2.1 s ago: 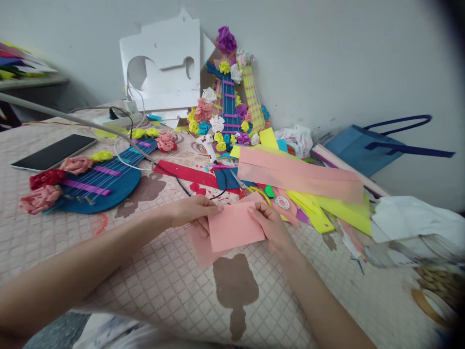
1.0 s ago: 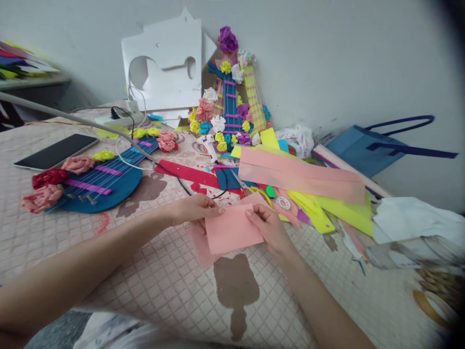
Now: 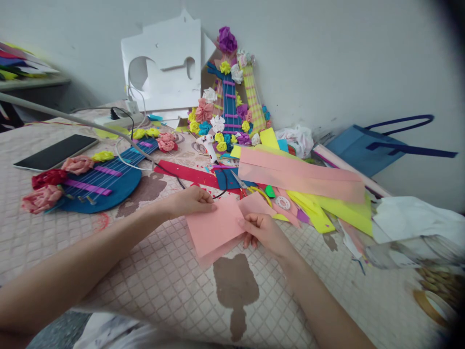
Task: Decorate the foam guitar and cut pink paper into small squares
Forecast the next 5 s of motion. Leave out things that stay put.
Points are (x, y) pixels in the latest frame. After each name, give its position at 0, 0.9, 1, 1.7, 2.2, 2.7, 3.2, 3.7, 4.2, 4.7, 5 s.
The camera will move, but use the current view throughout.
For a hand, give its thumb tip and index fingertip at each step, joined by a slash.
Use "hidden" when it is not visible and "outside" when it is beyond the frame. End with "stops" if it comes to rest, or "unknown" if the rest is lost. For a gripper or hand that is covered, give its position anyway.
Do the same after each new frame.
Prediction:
stack of pink paper squares: (216, 227) (221, 243) (220, 243) (215, 225) (218, 232) (214, 233) (216, 239) (217, 240) (198, 193) (207, 194) (222, 225)
thin pink paper sheet: (254, 205) (254, 205) (254, 205) (254, 205) (254, 205) (254, 205) (254, 205) (253, 212) (223, 232) (218, 240) (218, 247)
left hand: (221, 211)/(208, 215) (225, 227)/(214, 231) (226, 229)/(214, 232) (219, 209)/(208, 214) (221, 216)/(220, 216) (228, 217)/(223, 218) (221, 234)/(220, 235) (219, 230)/(223, 233) (199, 183)/(207, 187) (206, 186)/(210, 188) (226, 216)/(227, 219)
right hand: (239, 220)/(242, 231) (242, 214)/(246, 228) (242, 213)/(246, 228) (237, 222)/(242, 233) (236, 222)/(240, 232) (232, 222)/(236, 233) (271, 204)/(270, 198) (270, 208)/(271, 205) (237, 228)/(228, 220) (233, 238)/(228, 239) (251, 198)/(258, 193)

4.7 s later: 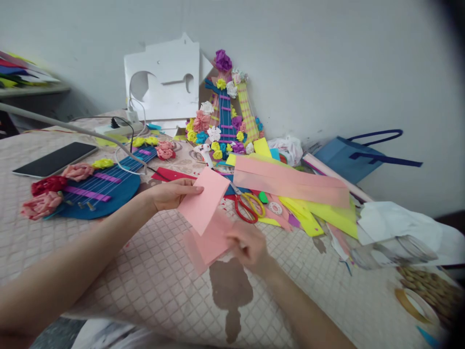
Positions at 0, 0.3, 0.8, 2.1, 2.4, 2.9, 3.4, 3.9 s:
stack of pink paper squares: (204, 200) (218, 229) (213, 226) (200, 202) (192, 190) (208, 226) (211, 223) (208, 222)
red and yellow scissors: (243, 201) (242, 198) (258, 190) (254, 206) (240, 225) (247, 218) (250, 216) (251, 215)
thin pink paper sheet: (214, 241) (206, 236) stops
left hand: (204, 192)/(207, 193) (222, 220)/(223, 223) (217, 219)/(215, 224) (200, 200)/(204, 202) (192, 185)/(198, 186) (212, 223)/(216, 222) (204, 225)/(211, 218) (203, 225)/(211, 220)
right hand: (228, 240)/(223, 241) (246, 204)/(251, 199) (257, 195)/(259, 195) (251, 211)/(239, 213) (255, 218)/(222, 241) (230, 225)/(234, 228) (231, 223)/(237, 227) (232, 223)/(236, 223)

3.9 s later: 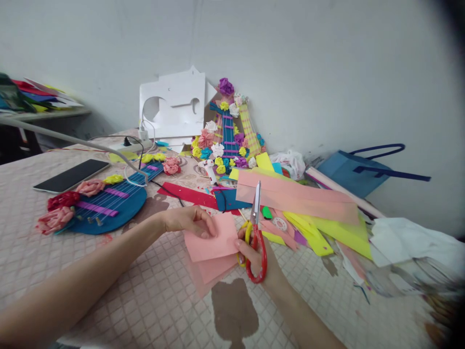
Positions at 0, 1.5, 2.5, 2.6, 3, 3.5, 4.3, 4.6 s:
stack of pink paper squares: (211, 238) (200, 204) (191, 210) stops
red and yellow scissors: (254, 233) (242, 252) (235, 260) stops
left hand: (206, 242)/(214, 237) (194, 199)/(201, 193) (185, 211)/(189, 209) (184, 211)/(189, 209) (183, 210)/(188, 206) (182, 209)/(186, 206) (184, 213)/(188, 210) (183, 212)/(187, 210)
right hand: (236, 240)/(240, 240) (253, 237)/(221, 274) (247, 251)/(219, 291) (246, 251)/(220, 292) (247, 252)/(228, 287) (246, 250)/(232, 285) (232, 274)/(214, 272) (230, 273)/(213, 274)

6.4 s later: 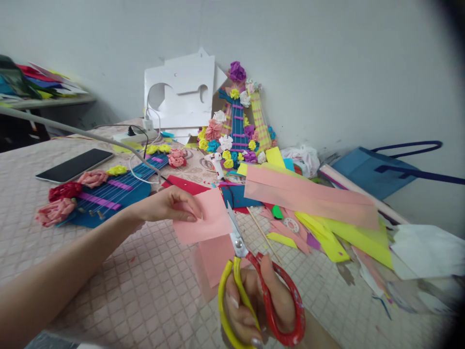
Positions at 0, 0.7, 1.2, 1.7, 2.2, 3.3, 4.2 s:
stack of pink paper squares: (203, 217) (204, 219) (204, 222) (207, 229) (207, 231) (203, 197) (198, 196)
red and yellow scissors: (247, 269) (246, 268) (247, 266) (247, 266) (248, 266) (274, 237) (278, 230)
left hand: (194, 221)/(199, 220) (196, 223)/(201, 222) (197, 226)/(203, 225) (199, 234)/(206, 232) (200, 234)/(207, 234) (206, 193)/(207, 193) (225, 234)/(210, 239)
right hand: (267, 252)/(238, 307) (262, 253)/(232, 302) (262, 253)/(241, 295) (263, 252)/(236, 296) (263, 252)/(237, 295) (284, 227)/(263, 252) (261, 231)/(269, 240)

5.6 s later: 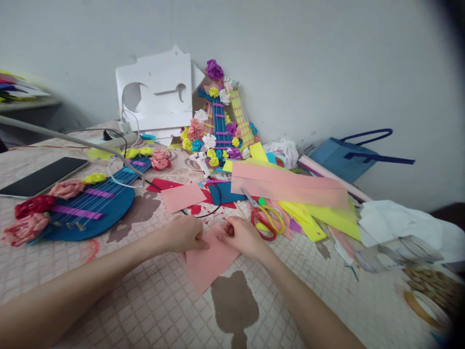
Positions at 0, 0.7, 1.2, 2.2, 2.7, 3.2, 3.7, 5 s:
thin pink paper sheet: (212, 254) (217, 239) (227, 229) (226, 226) (225, 227) (226, 227) (219, 243) (208, 252)
thin pink paper sheet: (203, 272) (215, 245) (225, 232) (225, 229) (225, 230) (225, 230) (218, 246) (207, 256)
left hand: (206, 245)/(190, 245) (220, 236)/(205, 232) (218, 221)/(211, 226) (217, 218)/(208, 222) (216, 220)/(205, 223) (215, 220)/(206, 223) (207, 235)/(198, 240) (182, 229)/(177, 231)
right hand: (222, 236)/(230, 236) (232, 229)/(229, 224) (238, 220)/(236, 218) (238, 220)/(235, 218) (237, 221)/(234, 218) (238, 219)/(235, 218) (228, 231)/(231, 232) (225, 238)/(231, 242)

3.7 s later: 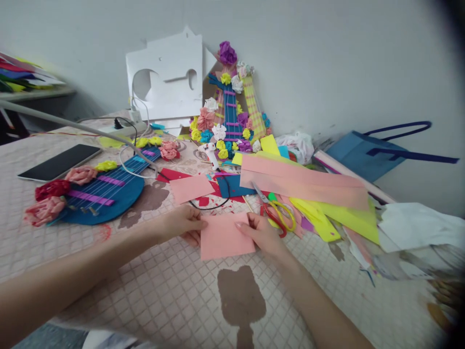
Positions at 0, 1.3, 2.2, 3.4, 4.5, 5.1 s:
thin pink paper sheet: (227, 237) (215, 245) (216, 245) (216, 245) (215, 248) (216, 238)
thin pink paper sheet: (226, 239) (213, 248) (215, 248) (215, 250) (215, 250) (215, 242)
left hand: (215, 227)/(205, 232) (189, 220)/(184, 221) (207, 246)/(216, 237) (208, 246)/(215, 237) (232, 239)/(237, 226) (235, 214)/(232, 220)
right hand: (237, 225)/(239, 226) (232, 232)/(238, 236) (243, 223)/(242, 219) (240, 258)/(238, 221) (255, 208)/(250, 207) (237, 228)/(239, 233)

